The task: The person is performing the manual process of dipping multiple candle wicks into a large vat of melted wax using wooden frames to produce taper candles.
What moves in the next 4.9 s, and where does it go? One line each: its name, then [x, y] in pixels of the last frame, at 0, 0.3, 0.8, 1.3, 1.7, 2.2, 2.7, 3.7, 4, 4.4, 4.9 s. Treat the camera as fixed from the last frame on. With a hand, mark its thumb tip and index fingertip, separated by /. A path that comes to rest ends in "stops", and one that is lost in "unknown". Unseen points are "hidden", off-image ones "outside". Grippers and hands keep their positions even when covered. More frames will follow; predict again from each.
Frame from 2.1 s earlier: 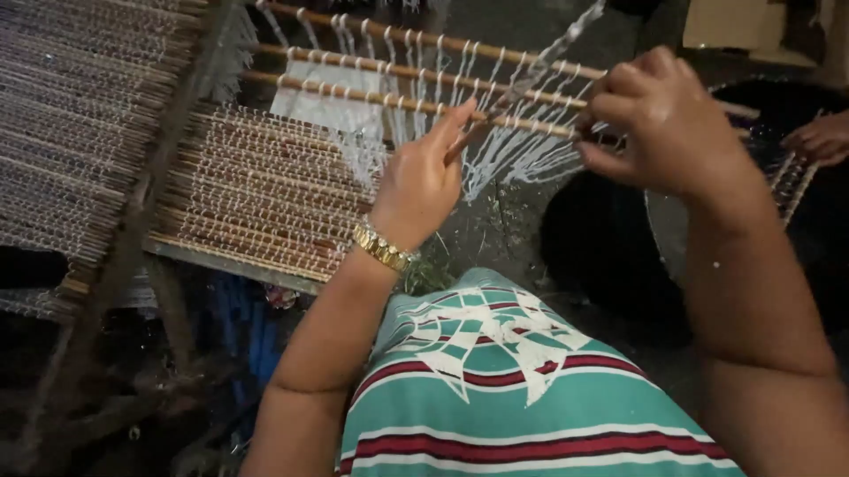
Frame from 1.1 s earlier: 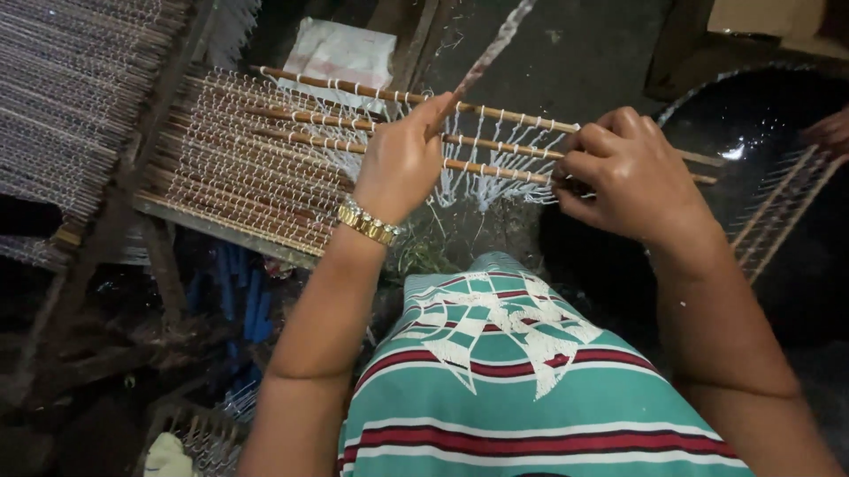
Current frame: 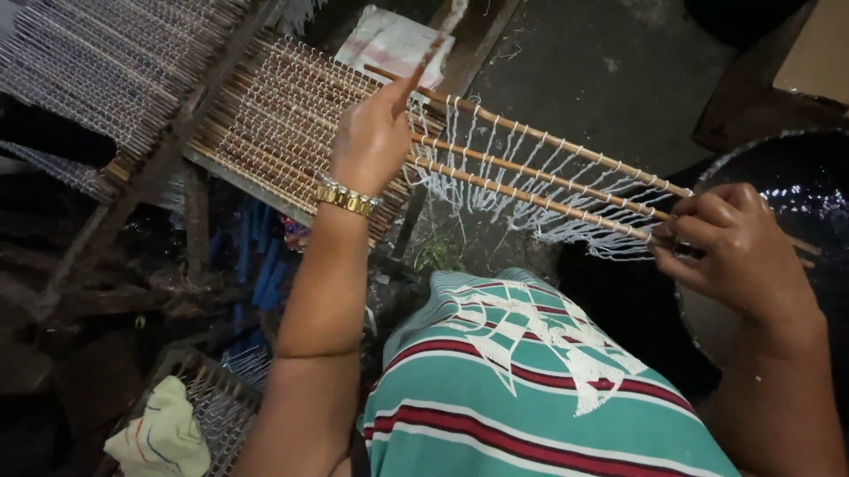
bunch of three wooden rods with hanging white wicks: [557, 182] [557, 183] [564, 181] [572, 178] [580, 182] [585, 185] [597, 172] [603, 167] [609, 168] [618, 154] [622, 150]
wax-coated wooden stick: [427, 60] [413, 53] [473, 72] [517, 78] [547, 98] [583, 112] [582, 122] [507, 76] [506, 80] [544, 110] [504, 81]
left hand: [398, 115]/[411, 77] [394, 111]/[400, 72] [432, 134]/[448, 99] [463, 142]/[489, 97] [488, 150]/[510, 101] [509, 156]/[539, 109] [503, 171]/[529, 128] [469, 140]/[485, 90] [460, 141]/[480, 88] [484, 166]/[513, 122] [463, 142]/[481, 90]
right hand: [660, 251]/[665, 237] [658, 250]/[666, 239] [665, 250]/[668, 234] [666, 244]/[671, 229] [674, 245]/[678, 237] [674, 249]/[680, 241] [682, 261]/[692, 245] [692, 259]/[702, 243] [697, 262]/[708, 245] [713, 250]/[733, 238] [717, 246]/[735, 239]

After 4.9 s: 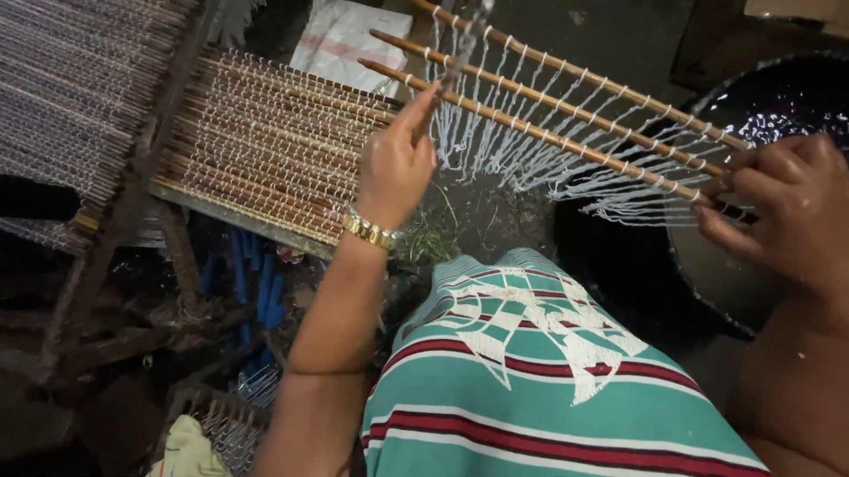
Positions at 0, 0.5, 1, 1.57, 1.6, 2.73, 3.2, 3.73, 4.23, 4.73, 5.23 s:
bunch of three wooden rods with hanging white wicks: [590, 119] [604, 111] [617, 104] [689, 77] [694, 72] [810, 125] outside [790, 229] [735, 227] [733, 230] [788, 209]
wax-coated wooden stick: [454, 69] [653, 122] [775, 135] outside outside [525, 245] [445, 310] [438, 315] [472, 312] stops
left hand: [423, 139]/[432, 83] [561, 172]/[604, 128] [675, 163]/[725, 119] [715, 176]/[779, 126] [716, 176]/[787, 126] [517, 277]/[532, 275] [422, 330]/[429, 322] [439, 348]/[439, 333] [467, 345]/[469, 337] stops
right hand: [699, 205]/[717, 195] [682, 201]/[700, 186] [688, 191]/[706, 172] [765, 173]/[786, 165] [771, 173]/[793, 164] outside outside unknown

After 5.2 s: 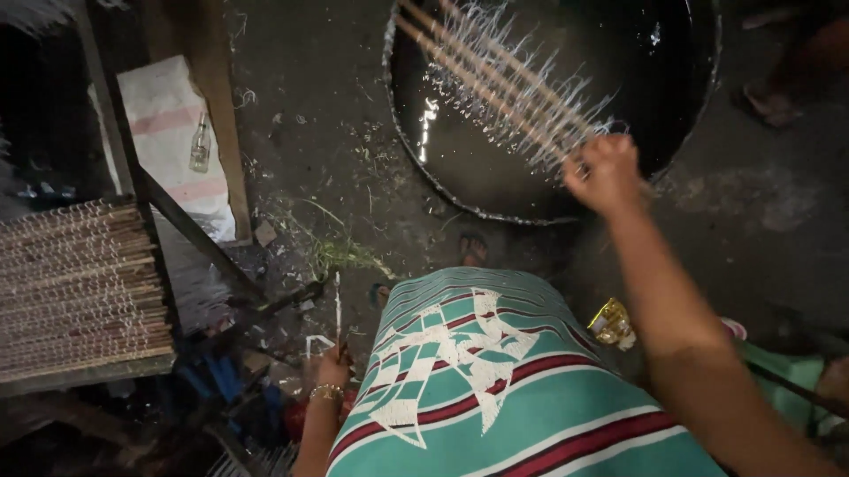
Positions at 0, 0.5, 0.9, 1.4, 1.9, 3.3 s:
bunch of three wooden rods with hanging white wicks: [511, 86] [540, 55] [534, 57] [528, 75] stops
wax-coated wooden stick: [338, 325] [344, 328] [362, 324] [476, 180] [497, 162] [383, 242]
left hand: [347, 350]/[352, 346] [351, 349]/[352, 349] [354, 352]/[357, 351] [451, 216]/[454, 198] [471, 196]/[476, 168] [375, 279]/[374, 262]
right hand: [569, 164]/[575, 158] [598, 126]/[609, 116] [587, 128]/[597, 123] [570, 135]/[581, 130] [571, 130]/[577, 124] [565, 138]/[574, 133]

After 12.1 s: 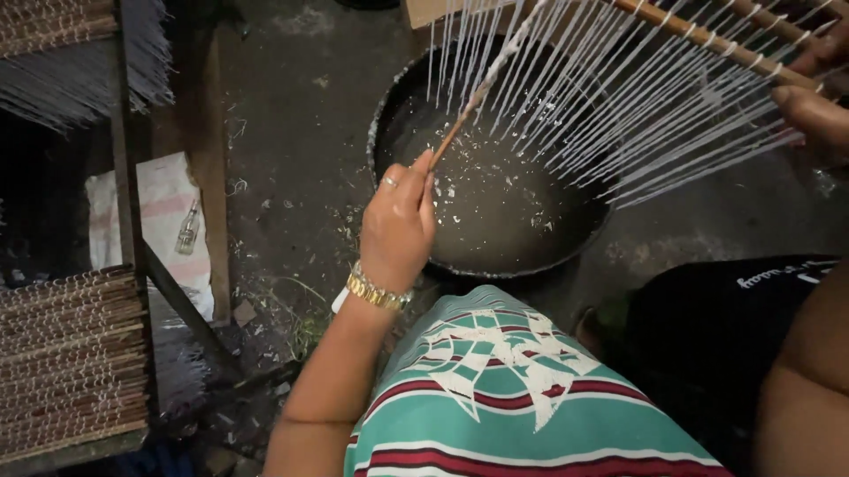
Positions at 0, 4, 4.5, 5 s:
wax-coated wooden stick: [462, 119] outside outside outside
left hand: [426, 183]/[428, 154] outside outside outside

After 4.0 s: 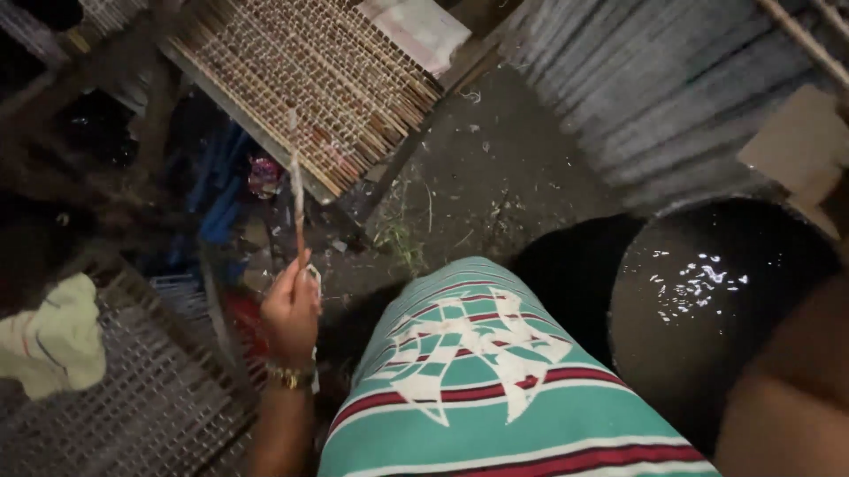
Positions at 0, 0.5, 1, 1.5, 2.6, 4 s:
wax-coated wooden stick: [299, 219] [214, 121] [262, 24] [291, 6] outside [240, 77]
left hand: [303, 271]/[305, 253] [253, 179]/[249, 161] [293, 61]/[286, 51] [324, 45]/[315, 40] [347, 28]/[340, 28] [261, 116]/[261, 104]

